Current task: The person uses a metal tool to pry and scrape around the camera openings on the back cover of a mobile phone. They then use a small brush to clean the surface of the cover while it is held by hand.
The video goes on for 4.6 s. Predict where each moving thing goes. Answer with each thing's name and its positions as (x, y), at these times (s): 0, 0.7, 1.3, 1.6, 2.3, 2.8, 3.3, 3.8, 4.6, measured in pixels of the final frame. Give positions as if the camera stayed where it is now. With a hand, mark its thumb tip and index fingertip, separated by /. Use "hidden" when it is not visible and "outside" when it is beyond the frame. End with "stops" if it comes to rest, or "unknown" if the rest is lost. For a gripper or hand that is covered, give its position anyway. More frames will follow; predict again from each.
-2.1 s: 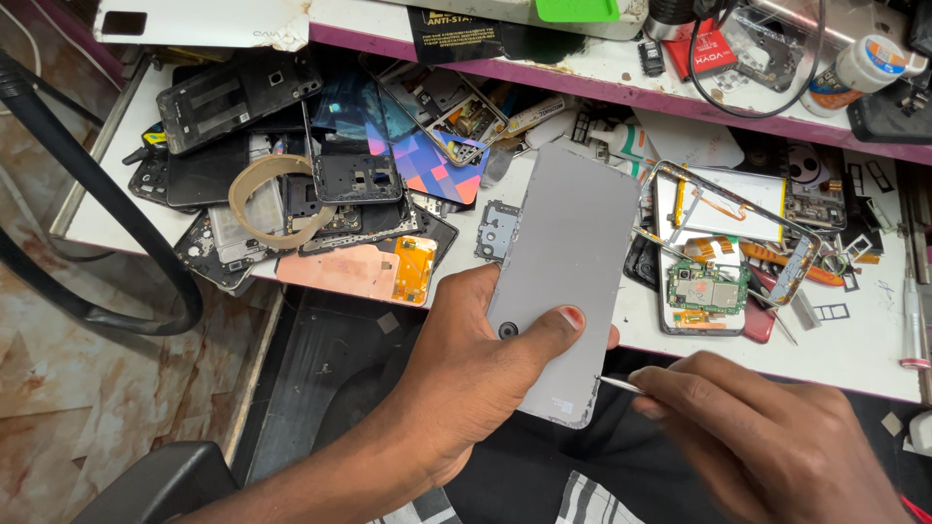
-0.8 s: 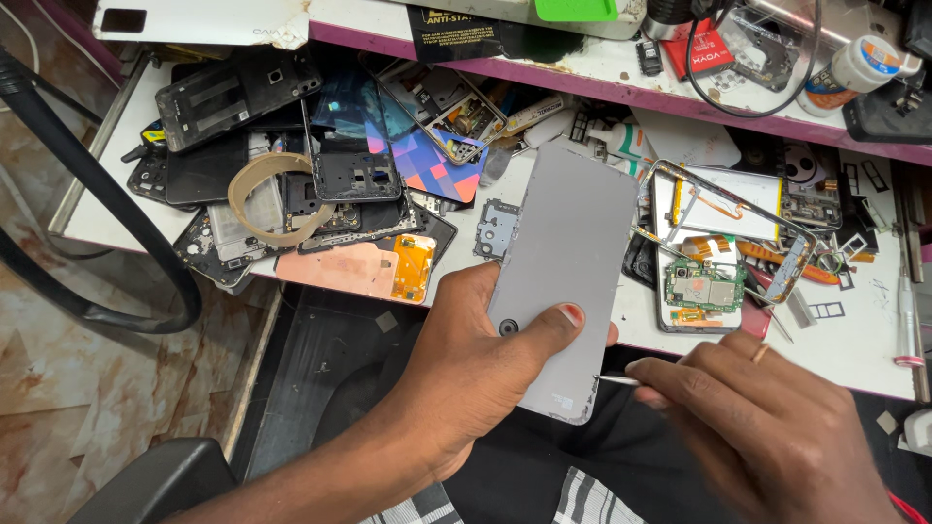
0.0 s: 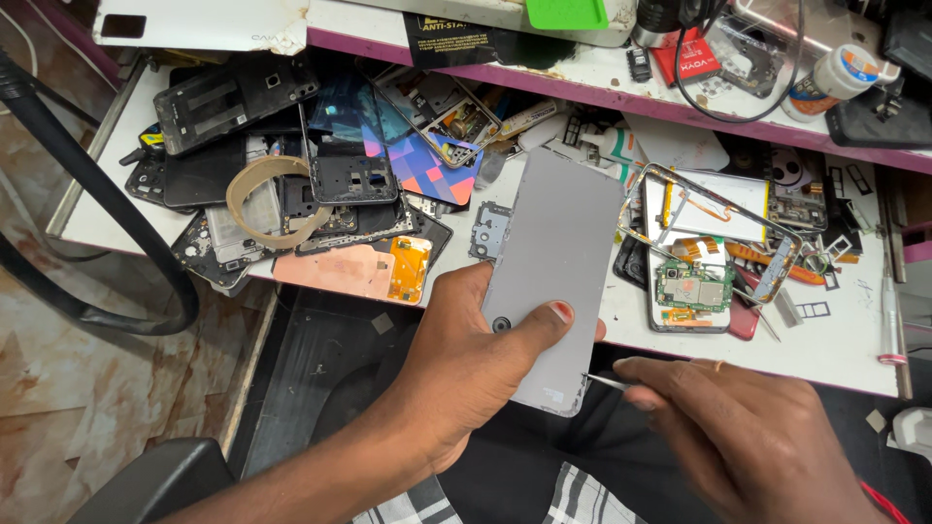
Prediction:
thin metal pry tool: (638, 392) (645, 399) (636, 399) (634, 400) (656, 448) (643, 393) (630, 393) stops
right hand: (634, 408)/(637, 371) (628, 413)/(635, 383) (636, 421)/(632, 396) (638, 414)/(630, 383) (651, 437)/(638, 404) (641, 404)/(644, 384) (640, 417)/(632, 395) (640, 420)/(621, 390) (625, 418)/(614, 374)

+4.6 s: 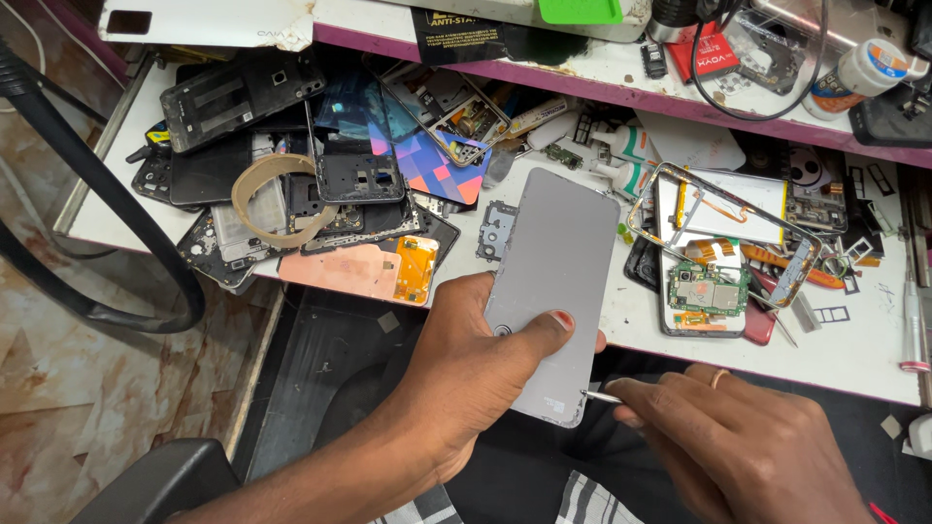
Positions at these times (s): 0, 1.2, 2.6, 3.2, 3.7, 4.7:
grey phone back cover: (549, 295) (543, 286) (540, 291) (546, 293) (545, 294) (539, 279)
left hand: (566, 316)/(580, 311) (560, 311)/(572, 304) (558, 307)/(575, 304) (562, 314)/(574, 306) (563, 313)/(575, 311) (556, 301)/(570, 290)

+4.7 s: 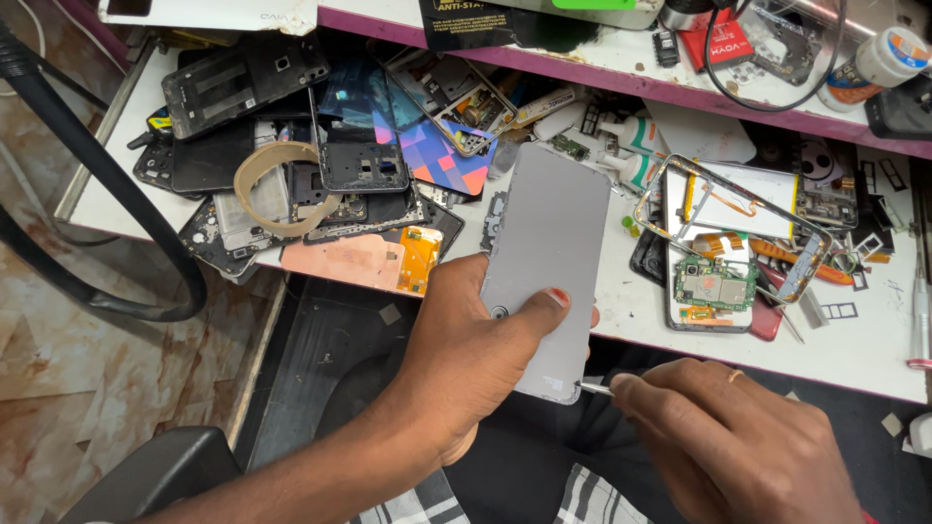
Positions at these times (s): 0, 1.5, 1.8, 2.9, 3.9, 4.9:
grey phone back cover: (543, 272) (541, 276) (543, 273) (543, 282) (545, 284) (548, 292)
left hand: (560, 294)/(574, 284) (562, 297)/(563, 287) (560, 294)/(558, 289) (561, 301)/(558, 291) (562, 305)/(563, 292) (561, 310)/(579, 305)

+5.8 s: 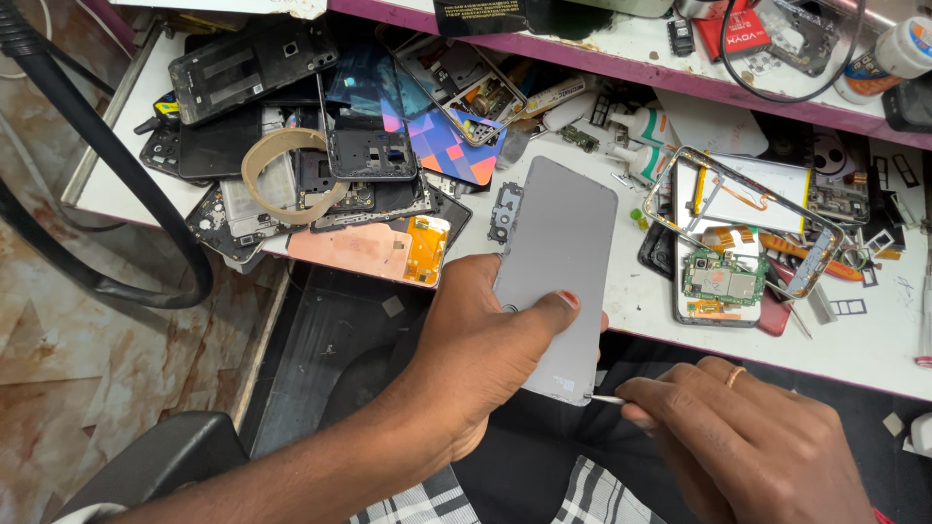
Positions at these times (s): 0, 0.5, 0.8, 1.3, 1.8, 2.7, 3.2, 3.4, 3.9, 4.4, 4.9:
grey phone back cover: (553, 281) (554, 268) (554, 263) (550, 262) (550, 261) (544, 255) (541, 252) (539, 248) (536, 237) (531, 228) (536, 228)
thin metal pry tool: (639, 406) (643, 402) (642, 404) (642, 405) (642, 403) (639, 399) (648, 408) (643, 397) (649, 398) (650, 378) (660, 369)
left hand: (568, 299)/(584, 292) (571, 290)/(590, 289) (574, 287)/(592, 290) (573, 285)/(589, 287) (572, 279)/(576, 275) (563, 280)/(579, 280) (564, 278)/(580, 281) (564, 270)/(572, 272) (559, 268)/(570, 265) (558, 257)/(561, 254) (576, 289)/(588, 269)
right hand: (635, 420)/(641, 389) (641, 412)/(641, 389) (640, 422)/(638, 395) (635, 419)/(636, 394) (631, 415)/(637, 391) (640, 411)/(635, 393) (633, 419)/(640, 388) (641, 413)/(637, 392) (637, 406)/(645, 386) (652, 389)/(652, 368) (660, 383)/(668, 360)

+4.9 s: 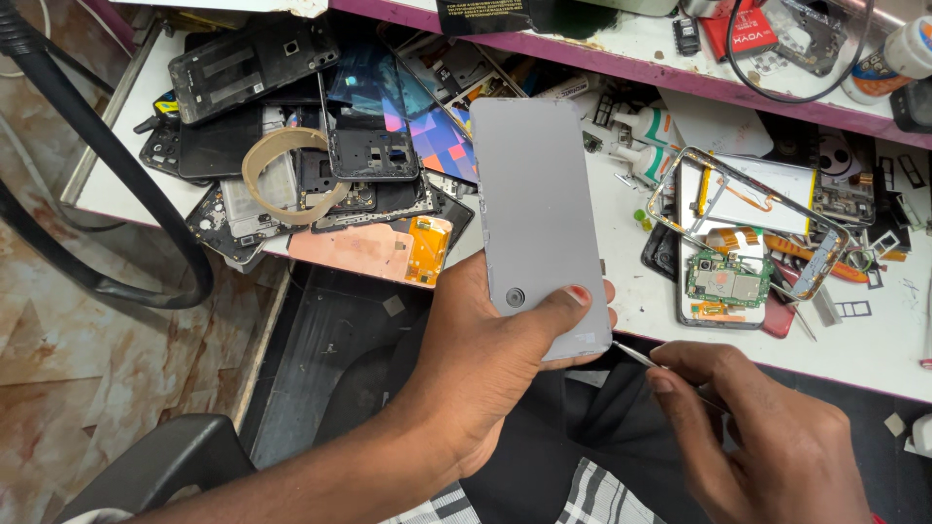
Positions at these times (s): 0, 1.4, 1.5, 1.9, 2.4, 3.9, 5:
grey phone back cover: (539, 230) (542, 217) (542, 217) (536, 226) (544, 223) (538, 216) (531, 210)
thin metal pry tool: (661, 371) (656, 370) (658, 369) (637, 366) (643, 374) (622, 394) (619, 387)
left hand: (579, 291)/(590, 271) (585, 281)/(590, 256) (583, 284)/(589, 260) (581, 283)/(592, 269) (584, 286)/(592, 265) (583, 280)/(593, 251) (585, 277)/(596, 251)
right hand: (661, 385)/(669, 362) (655, 378)/(652, 354) (652, 374)/(654, 345) (645, 385)/(645, 363) (653, 390)/(647, 351) (637, 383)/(607, 392) (620, 398)/(598, 390)

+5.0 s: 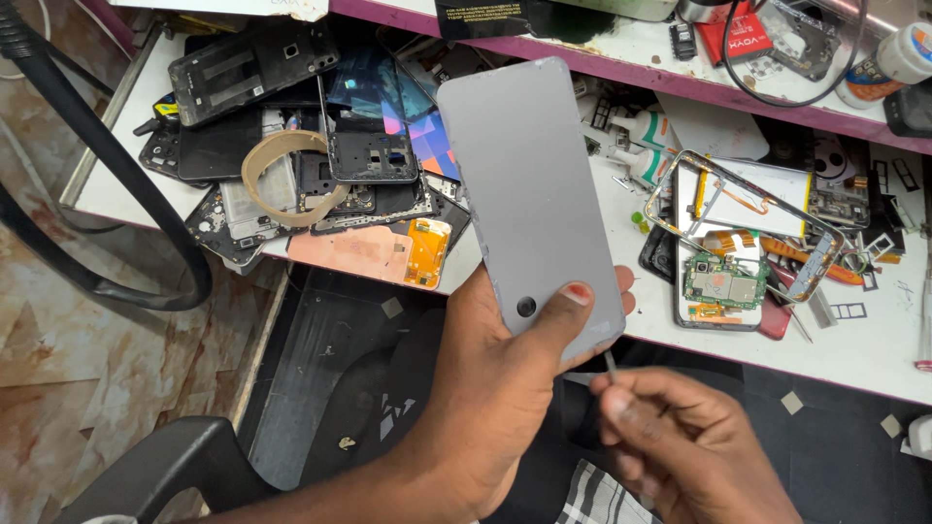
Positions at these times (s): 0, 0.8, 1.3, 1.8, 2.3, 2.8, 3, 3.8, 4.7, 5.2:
grey phone back cover: (532, 214) (589, 255) (586, 259) (562, 248) (621, 284) (634, 325) (630, 329) (667, 355) (538, 212) (523, 212)
thin metal pry tool: (617, 390) hidden hidden hidden (811, 344) (824, 324) (816, 324) (849, 333) (651, 385) (614, 365)
left hand: (585, 281)/(596, 255) (580, 288)/(622, 282) (629, 320)/(637, 294) (589, 277)/(621, 276) (582, 243)/(619, 248) (601, 353)/(610, 338) (613, 359)/(612, 346) (630, 292)/(683, 352) (562, 239)/(586, 242) (544, 245)/(566, 233)
right hand: (618, 401)/(597, 393) (810, 440)/(773, 460) (881, 455)/(833, 489) (894, 439)/(837, 479) (779, 335)/(753, 359) (792, 310)/(751, 334) (782, 302)/(745, 328) (807, 292)/(776, 289) (639, 393)/(648, 364) (617, 387)/(625, 352)

